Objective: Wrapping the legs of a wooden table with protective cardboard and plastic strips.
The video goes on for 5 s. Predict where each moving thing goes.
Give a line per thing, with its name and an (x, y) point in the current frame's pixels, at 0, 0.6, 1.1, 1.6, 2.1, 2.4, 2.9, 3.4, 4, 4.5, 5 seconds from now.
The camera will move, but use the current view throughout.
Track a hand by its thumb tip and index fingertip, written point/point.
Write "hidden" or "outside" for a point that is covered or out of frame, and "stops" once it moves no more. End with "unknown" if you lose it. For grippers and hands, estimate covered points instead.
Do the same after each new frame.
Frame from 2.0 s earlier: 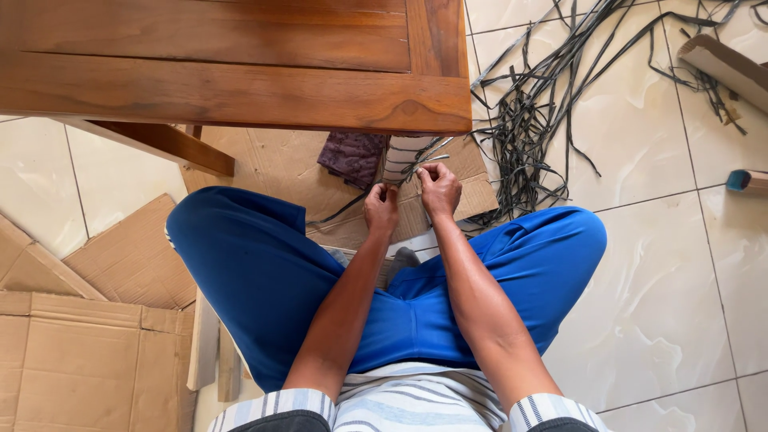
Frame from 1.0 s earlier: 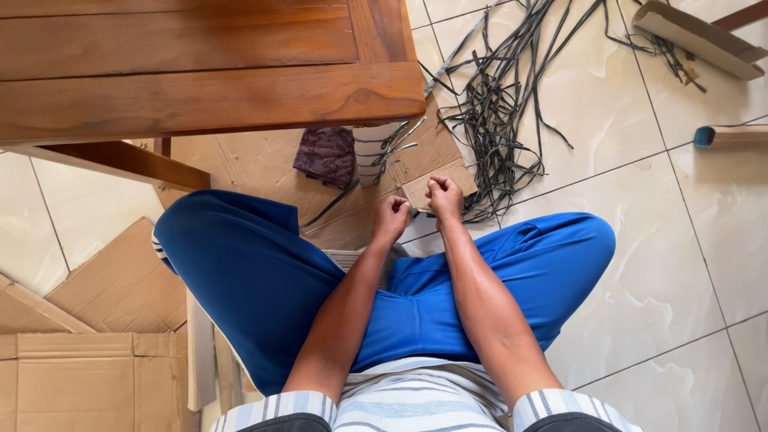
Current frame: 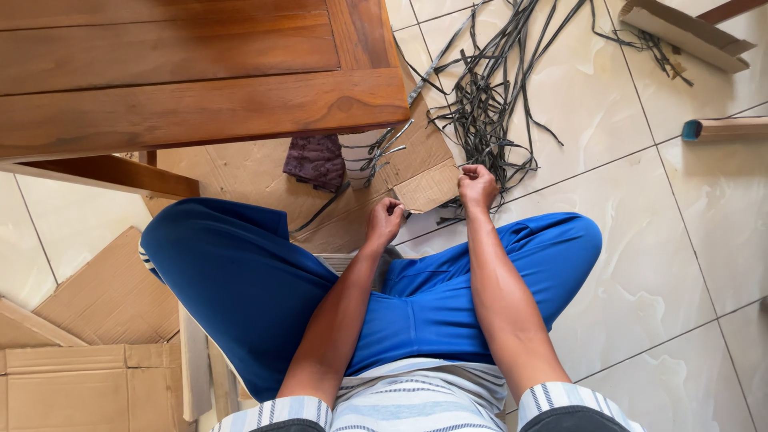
short black plastic tie strip: (456, 198) (411, 230) (411, 229) (410, 223) (391, 204) (394, 202) (409, 153) (400, 169) (400, 179) (400, 182) (400, 171)
left hand: (403, 208)/(402, 206) (393, 196)/(395, 200) (401, 209)/(403, 205) (397, 197)/(397, 197) (354, 193)/(358, 194) (354, 188)/(355, 191) (353, 168)/(352, 161) (354, 164)/(356, 174) (352, 159)/(353, 163) (341, 162)/(344, 168) (339, 178)/(339, 175)
right hand: (463, 178)/(464, 168) (410, 226)/(405, 221) (399, 198)/(394, 193) (394, 187)/(385, 196) (393, 203)/(397, 211) (397, 205)/(398, 207) (429, 148)/(423, 150) (399, 168)/(397, 166) (409, 163)/(408, 162) (408, 167)/(409, 167) (415, 179)/(413, 179)

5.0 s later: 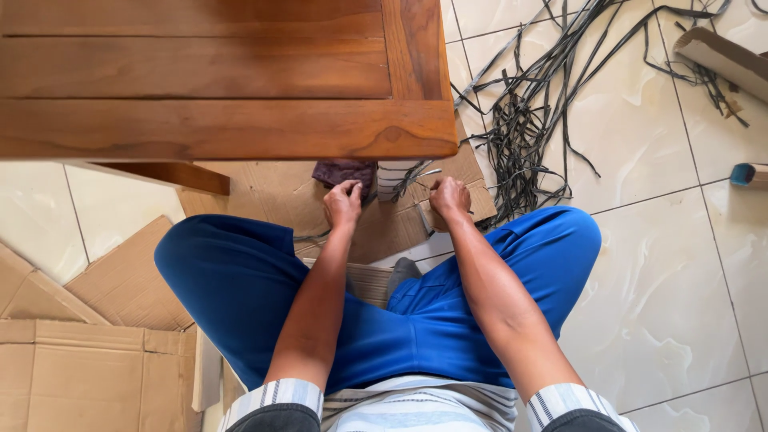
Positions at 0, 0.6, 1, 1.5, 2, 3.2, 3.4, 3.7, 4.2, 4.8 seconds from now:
short black plastic tie strip: (420, 185) (381, 196) (366, 192) hidden hidden hidden (409, 185) (394, 186) (392, 221) (395, 227)
left hand: (359, 188)/(359, 185) (371, 206)/(370, 202) (362, 201)/(362, 195) (346, 187)/(354, 186) (364, 197)/(361, 200) (369, 170)/(360, 176) (366, 178)/(359, 181) (367, 195)/(366, 194) (388, 217)/(388, 215) (394, 226)/(393, 222)
right hand: (435, 193)/(433, 192) (391, 219)/(394, 216) (368, 209)/(371, 206) (343, 192)/(348, 191) (334, 217)/(340, 210) (412, 187)/(416, 188) (410, 187)/(415, 187) (407, 193)/(408, 192) (398, 235)/(395, 234) (398, 255)/(396, 249)

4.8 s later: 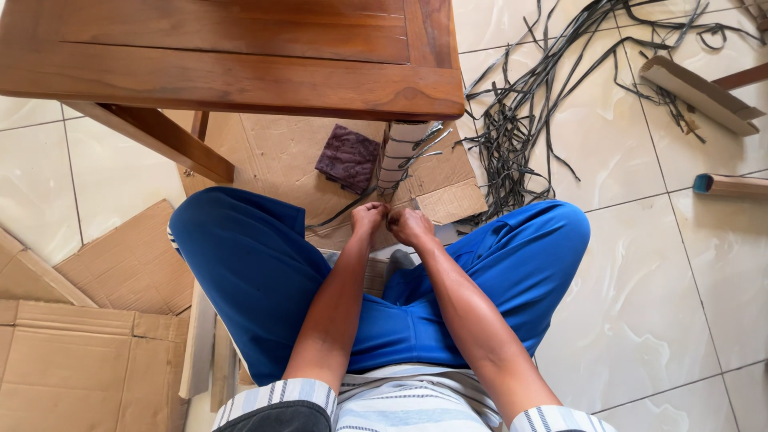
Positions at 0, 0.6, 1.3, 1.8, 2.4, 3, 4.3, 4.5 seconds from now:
left hand: (386, 208)/(386, 206) (392, 217)/(389, 211) (390, 218)/(389, 214) (379, 199)/(380, 202) (370, 192)/(382, 200) (382, 213)/(383, 206) (374, 223)/(376, 217) (371, 223)/(374, 219)
right hand: (392, 227)/(390, 223) (390, 207)/(390, 202) (392, 207)/(388, 204) (390, 205)/(389, 203) (392, 205)/(392, 202) (393, 210)/(388, 208) (402, 194)/(402, 193) (397, 200)/(398, 196)

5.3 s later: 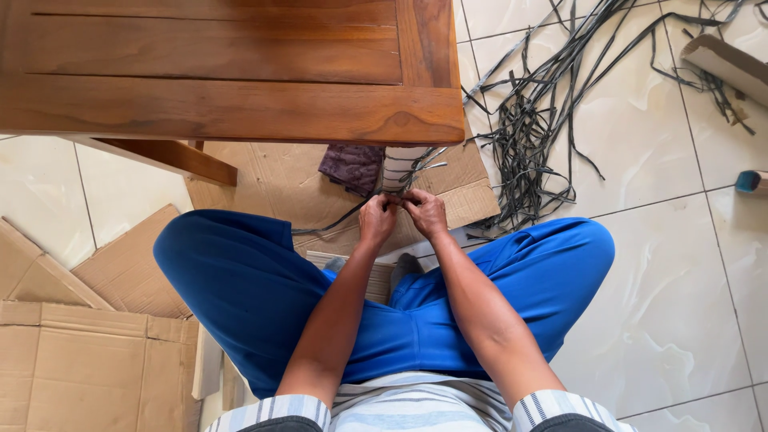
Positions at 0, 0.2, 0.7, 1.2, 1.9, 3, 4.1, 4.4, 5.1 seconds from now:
short black plastic tie strip: (396, 199) (395, 196) (400, 194) (400, 195) (402, 200) (405, 191) (408, 185) (407, 187) (393, 209)
left hand: (393, 205)/(400, 202) (390, 199)/(394, 196) (392, 201)/(395, 198) (395, 204)/(397, 198) (398, 209)/(399, 201) (393, 200)/(391, 198) (387, 195)/(386, 197) (385, 196)/(384, 195) (382, 198)/(379, 194)
right hand: (402, 202)/(401, 198) (404, 199)/(402, 196) (399, 195)/(400, 194) (402, 196)/(404, 193) (401, 193)/(402, 191) (403, 204)/(402, 199) (419, 191)/(422, 190) stops

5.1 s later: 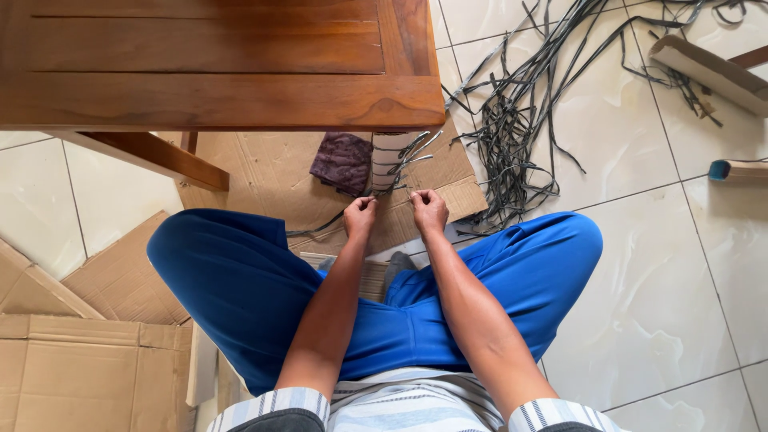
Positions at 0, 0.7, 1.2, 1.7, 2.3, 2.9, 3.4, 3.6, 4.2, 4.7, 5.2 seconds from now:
wide black plastic strip: (322, 226) (326, 226) (321, 187) hidden hidden hidden hidden hidden hidden hidden hidden
long gray plastic strip: (478, 68) (478, 68) (478, 68) (478, 68) (478, 68) (530, 102) hidden hidden hidden hidden hidden
bundle of black plastic strips: (509, 138) (509, 138) (509, 138) (509, 138) (509, 138) (516, 146) (520, 160) (521, 162) (525, 160) (529, 156) (543, 162)
left hand: (375, 201)/(372, 198) (374, 218)/(362, 203) (366, 194)/(359, 179) (394, 210)/(378, 172) (383, 200)/(378, 172) (391, 208)/(378, 174) (388, 228)/(374, 198) (386, 230)/(375, 201) (380, 240)/(376, 223) (423, 273)/(423, 261) (419, 272)/(419, 261)
right hand: (412, 195)/(414, 195) (412, 196)/(413, 196) (414, 190)/(415, 188) (420, 177)/(422, 178) (462, 171)/(457, 171) (559, 149)/(565, 145) (533, 192)/(539, 186) (521, 192)/(527, 186) (469, 205)/(467, 201) (500, 242)/(495, 212) (524, 219)/(524, 217)

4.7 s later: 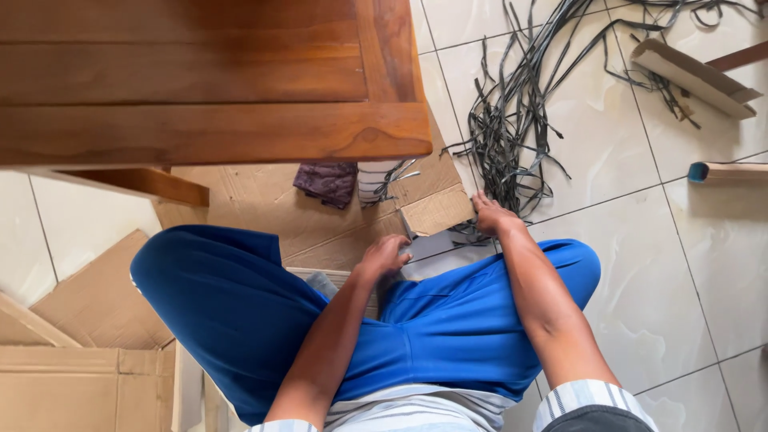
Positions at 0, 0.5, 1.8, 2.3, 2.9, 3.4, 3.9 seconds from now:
wooden table: (209, 79) (209, 79) (209, 79) (197, 70) outside outside outside
large flat cardboard sheet: (294, 216) (294, 216) (294, 216) (294, 216) (278, 151) (295, 99) (327, 116)
folded purple cloth: (326, 182) (326, 182) (326, 182) (326, 182) (309, 118) (341, 51) (373, 61)
left hand: (407, 254)/(407, 244) (403, 254)/(403, 244) (73, 181)/(80, 181) outside outside/(26, 40) (126, 55)/(132, 38) (236, 103)/(213, 78)
right hand: (481, 223)/(476, 194) (504, 200)/(505, 198) (420, 163)/(419, 133) (351, 176)/(386, 150) (385, 67)/(429, 25) outside outside

